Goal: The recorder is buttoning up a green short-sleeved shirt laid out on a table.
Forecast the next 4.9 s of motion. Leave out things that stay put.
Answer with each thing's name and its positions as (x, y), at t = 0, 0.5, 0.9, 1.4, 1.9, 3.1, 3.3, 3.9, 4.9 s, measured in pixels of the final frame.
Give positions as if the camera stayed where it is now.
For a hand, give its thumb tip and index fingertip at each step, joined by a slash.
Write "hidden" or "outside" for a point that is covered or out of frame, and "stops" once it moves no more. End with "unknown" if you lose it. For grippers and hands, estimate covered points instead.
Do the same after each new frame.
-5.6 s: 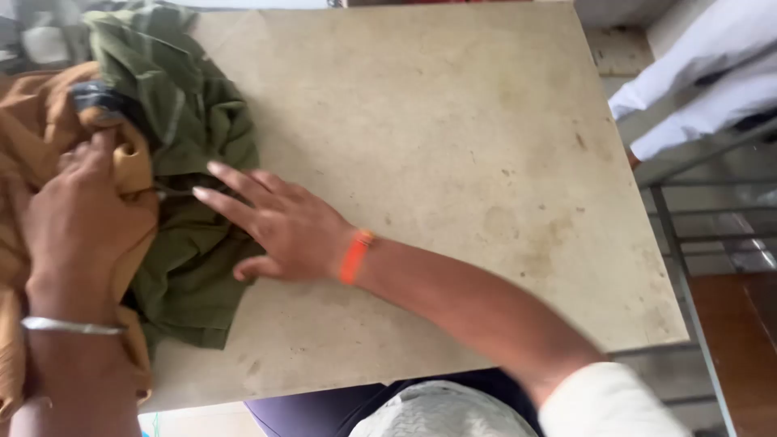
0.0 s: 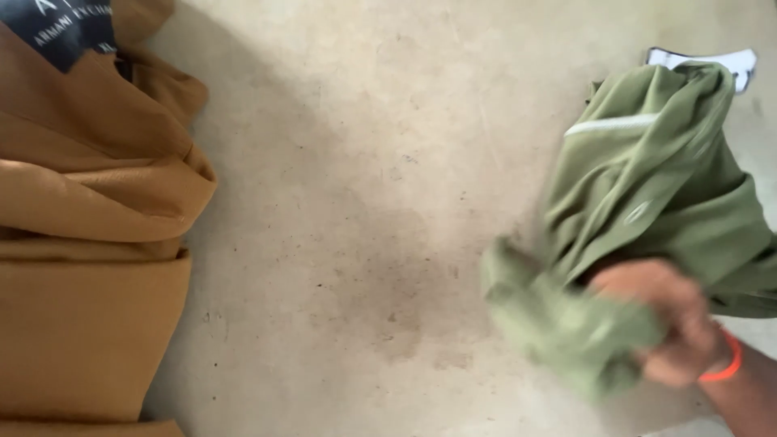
green short-sleeved shirt: (643, 225) (563, 222) (594, 258) (638, 285) (669, 294) (680, 322) (612, 335) (703, 380) (692, 362)
right hand: (621, 326)/(607, 310) (568, 355)/(544, 332) (580, 376)/(557, 355) (588, 374)/(568, 355) (603, 384)/(590, 366) outside/(587, 397) (706, 393)/(729, 333) outside/(757, 381) unknown

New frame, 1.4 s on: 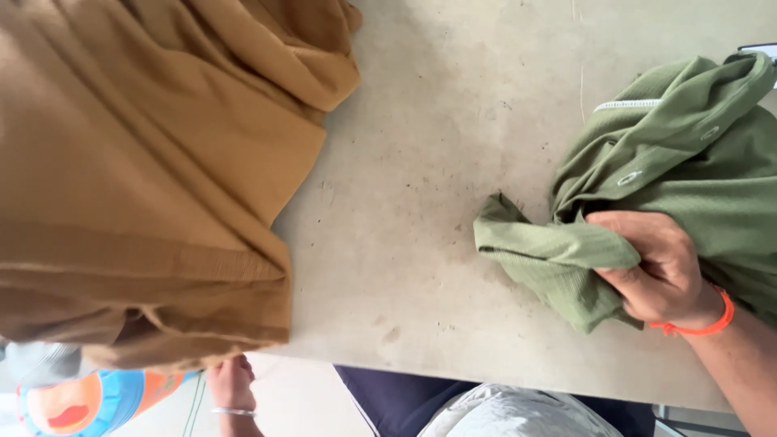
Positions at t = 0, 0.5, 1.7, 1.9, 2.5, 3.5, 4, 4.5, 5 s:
green short-sleeved shirt: (649, 194) (672, 195) (670, 196) (617, 205) (687, 278) (687, 293) (723, 221) (652, 215) (628, 230)
left hand: (231, 347)/(239, 356) (141, 373)/(161, 360) (250, 349)/(238, 345) (251, 346)/(238, 341) (515, 274)/(512, 240) (363, 283)/(399, 223) (626, 164)/(631, 69) (505, 304)/(501, 217) (422, 195)/(402, 174)
right hand: (593, 259)/(580, 251) (602, 255)/(596, 253) (586, 309)/(586, 240) (681, 262)/(706, 207) (757, 380)/(743, 319) unknown

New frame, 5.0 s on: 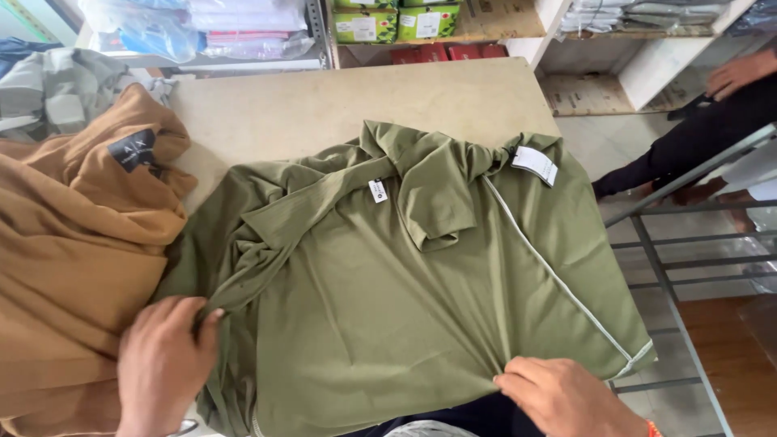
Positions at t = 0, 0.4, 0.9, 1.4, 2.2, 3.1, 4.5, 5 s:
green short-sleeved shirt: (401, 285) (392, 289) (391, 285) (402, 254) (407, 279) (410, 290) (408, 274) (390, 279)
left hand: (216, 311)/(198, 300) (252, 293)/(212, 250) (243, 210)/(239, 196) (266, 214)/(213, 185) (260, 400)/(277, 350) (341, 216)/(337, 174) (372, 248)/(353, 242) (350, 240)/(339, 225)
right hand: (516, 404)/(502, 383) (501, 297)/(501, 258) (458, 150)/(451, 144) (475, 186)/(501, 124) (537, 296)/(534, 267) (482, 221)/(478, 211) (404, 263)/(409, 225) (424, 257)/(437, 247)

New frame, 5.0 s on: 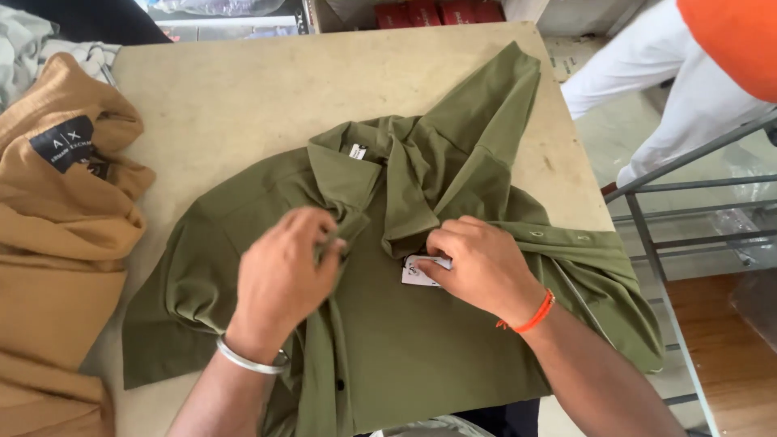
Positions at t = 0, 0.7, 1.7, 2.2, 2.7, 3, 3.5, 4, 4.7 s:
green short-sleeved shirt: (382, 285) (376, 274) (387, 273) (396, 279) (405, 282) (411, 284) (400, 287) (397, 277) (396, 275)
left hand: (337, 243)/(324, 225) (341, 251)/(324, 244) (394, 258)/(399, 225) (364, 151)/(379, 150) (388, 177)/(404, 169) (388, 237)/(381, 215) (379, 265)/(367, 246) (360, 230)/(344, 235) (362, 190)/(361, 158)
right hand: (421, 260)/(436, 250) (422, 237)/(423, 230) (413, 251)/(421, 246) (453, 299)/(441, 271) (532, 380)/(524, 347) (488, 379)/(495, 351) (347, 387)/(401, 392) (398, 397)/(410, 386) (431, 423)/(424, 380)

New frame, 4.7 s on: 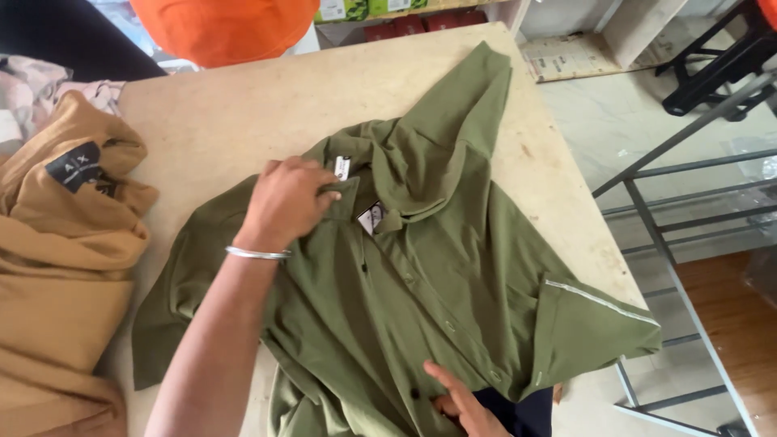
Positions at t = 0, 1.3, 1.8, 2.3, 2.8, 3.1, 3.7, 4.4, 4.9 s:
green short-sleeved shirt: (382, 273) (376, 273) (364, 259) (356, 253) (357, 256) (351, 255) (356, 258) (349, 237) (347, 237)
left hand: (335, 196)/(331, 168) (353, 220)/(331, 229) (346, 233)/(339, 231) (350, 236)/(341, 231) (347, 239)/(344, 233) (339, 235)/(339, 229) (347, 238)/(344, 231) (344, 226)/(344, 221) (348, 226)/(349, 224)
right hand: (438, 418)/(428, 377) (433, 327)/(455, 331) (357, 228)/(386, 213) (353, 223)/(376, 214) (357, 227)/(375, 202) (358, 227)/(374, 213) (358, 220)/(379, 220) (365, 224)/(372, 231) (364, 229)/(361, 230)

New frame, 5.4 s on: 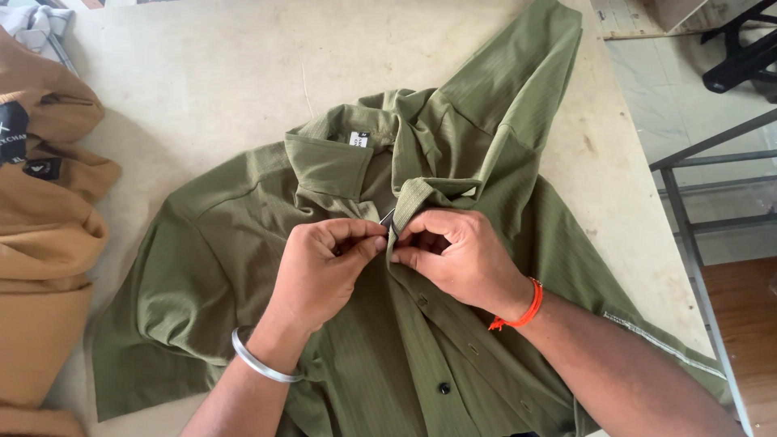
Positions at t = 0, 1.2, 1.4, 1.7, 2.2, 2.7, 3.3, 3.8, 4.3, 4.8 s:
right hand: (397, 255)/(398, 243) (397, 246)/(394, 237) (396, 247)/(394, 237) (386, 260)/(390, 241) (405, 238)/(401, 234) (405, 241)/(402, 233) (416, 240)/(398, 236) (396, 251)/(398, 238) (393, 258)/(394, 237) (397, 246)/(392, 228)

